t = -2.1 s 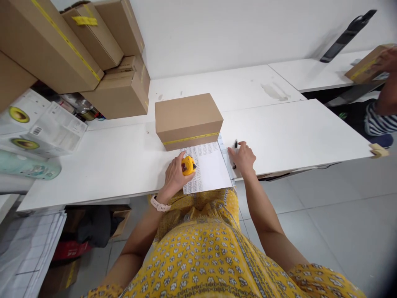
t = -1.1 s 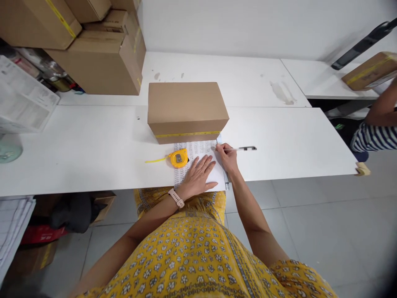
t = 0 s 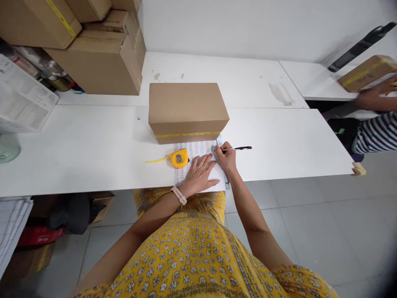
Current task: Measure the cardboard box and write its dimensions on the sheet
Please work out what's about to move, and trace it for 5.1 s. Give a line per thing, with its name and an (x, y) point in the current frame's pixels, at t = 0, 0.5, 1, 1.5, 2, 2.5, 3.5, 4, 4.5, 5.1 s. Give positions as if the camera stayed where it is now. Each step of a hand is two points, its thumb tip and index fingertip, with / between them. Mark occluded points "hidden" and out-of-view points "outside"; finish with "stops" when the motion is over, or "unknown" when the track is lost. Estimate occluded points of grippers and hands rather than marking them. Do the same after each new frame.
yellow tape measure: (179, 158) (179, 158) (179, 158) (179, 158) (179, 158) (179, 158) (179, 158) (179, 158) (181, 157) (191, 180)
black and clear pen: (235, 148) (237, 149) (238, 149) (238, 149) (239, 149) (240, 150) (241, 150) (244, 163) (239, 169) (239, 169)
right hand: (216, 146)/(222, 153) (217, 145)/(222, 153) (218, 145)/(223, 152) (219, 146)/(223, 152) (219, 145)/(223, 152) (220, 145)/(224, 152) (221, 146)/(225, 152) (237, 147)/(235, 145) (248, 159)/(248, 150) (215, 176)/(206, 171)

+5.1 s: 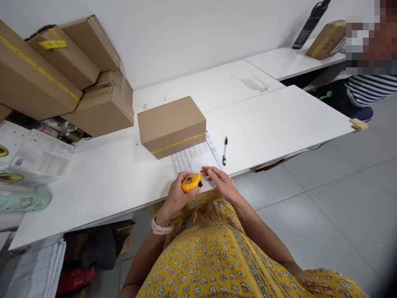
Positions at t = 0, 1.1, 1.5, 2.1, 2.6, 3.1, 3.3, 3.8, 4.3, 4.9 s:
yellow tape measure: (192, 183) (129, 128) (130, 128) (127, 132) (156, 166) (183, 149) (185, 148) (173, 155) (139, 147) (179, 157)
cardboard box with yellow tape stripe: (172, 127) (172, 127) (172, 127) (172, 127) (172, 127) (172, 127) (172, 127) (172, 127) (172, 128) (168, 116)
left hand: (197, 189)/(192, 176) (124, 121)/(126, 125) (125, 121)/(128, 125) (121, 124)/(127, 128) (154, 166)/(162, 157) (175, 138)/(184, 140) (180, 138)/(187, 141) (171, 150)/(172, 146) (139, 143)/(137, 141) (181, 153)/(179, 148)
right hand: (207, 171)/(201, 170) (194, 106)/(198, 108) (193, 106)/(197, 112) (193, 107)/(198, 113) (190, 97)/(194, 104) (166, 101)/(167, 104) (165, 104)/(168, 108) (178, 88)/(178, 91) (192, 108)/(194, 101) (183, 87)/(178, 90)

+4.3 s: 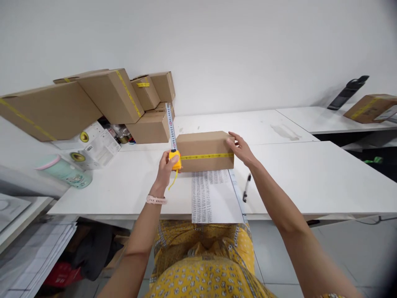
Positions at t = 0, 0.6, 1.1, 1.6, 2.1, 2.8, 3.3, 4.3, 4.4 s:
yellow tape measure: (175, 160) (205, 177) (208, 179) (208, 180) (203, 202) (206, 225) (205, 208) (192, 146) (192, 146)
cardboard box with yellow tape stripe: (205, 151) (204, 141) (203, 140) (203, 140) (202, 152) stops
left hand: (179, 157)/(176, 154) (210, 174)/(207, 170) (213, 179)/(209, 172) (213, 179)/(209, 172) (208, 207)/(203, 191) (211, 240)/(210, 209) (209, 220)/(200, 186) (217, 207)/(216, 190) (217, 207)/(215, 189)
right hand: (226, 140)/(228, 135) (221, 123)/(216, 123) (217, 125)/(207, 122) (217, 127)/(207, 122) (211, 142)/(212, 134) (240, 172)/(233, 179) (233, 199)/(235, 212) (251, 178)/(246, 184) (244, 175)/(234, 181)

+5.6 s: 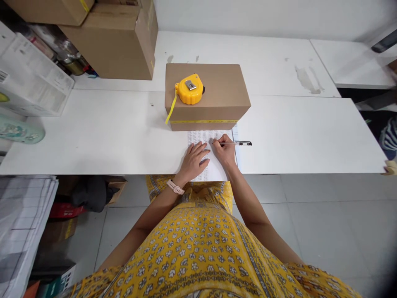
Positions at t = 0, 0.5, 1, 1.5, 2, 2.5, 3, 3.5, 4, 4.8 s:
black and clear pen: (234, 143) (234, 143) (234, 143) (235, 144) (236, 144) (236, 144) (237, 144) (237, 144) (236, 144) (256, 153)
right hand: (215, 140)/(221, 145) (214, 140)/(220, 145) (215, 140)/(221, 145) (216, 140)/(221, 145) (216, 140)/(222, 145) (217, 140)/(222, 145) (218, 140)/(223, 145) (218, 140)/(223, 145) (219, 140)/(224, 145) (258, 145)/(253, 138)

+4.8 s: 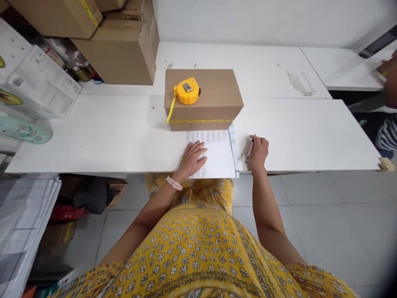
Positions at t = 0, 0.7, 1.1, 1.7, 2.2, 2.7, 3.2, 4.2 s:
yellow tape measure: (187, 91) (190, 94) (205, 175) (133, 83) (144, 83) (149, 82) (149, 82) (211, 128)
black and clear pen: (250, 149) (258, 160) stops
left hand: (204, 157)/(207, 152) (195, 110)/(190, 92) (208, 184)/(205, 163) (132, 77)/(134, 77) (144, 77)/(146, 78) (150, 75)/(153, 79) (153, 80)/(155, 79) (214, 111)/(217, 120)
right hand: (254, 144)/(249, 138) (260, 143)/(255, 136) (222, 166)/(209, 167) (284, 94)/(290, 99) (240, 82)/(246, 86) (233, 83)/(233, 92) (236, 81)/(237, 91) (214, 73)/(208, 77)

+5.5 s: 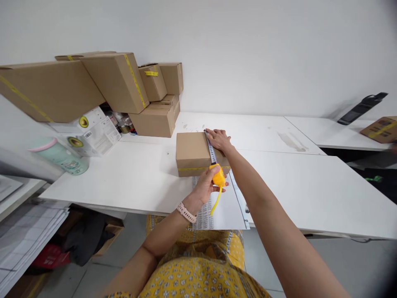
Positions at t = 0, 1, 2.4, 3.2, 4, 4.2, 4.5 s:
yellow tape measure: (217, 175) (216, 176) (166, 152) (200, 194) stops
cardboard box with yellow tape stripe: (201, 154) (201, 154) (203, 154) (200, 144) stops
left hand: (221, 166)/(221, 170) (221, 167)/(220, 170) (167, 147)/(168, 144) (205, 193)/(203, 185) stops
right hand: (208, 134)/(206, 129) (208, 133)/(205, 131) (229, 141)/(230, 140) (222, 125)/(218, 129) (213, 131)/(203, 124) stops

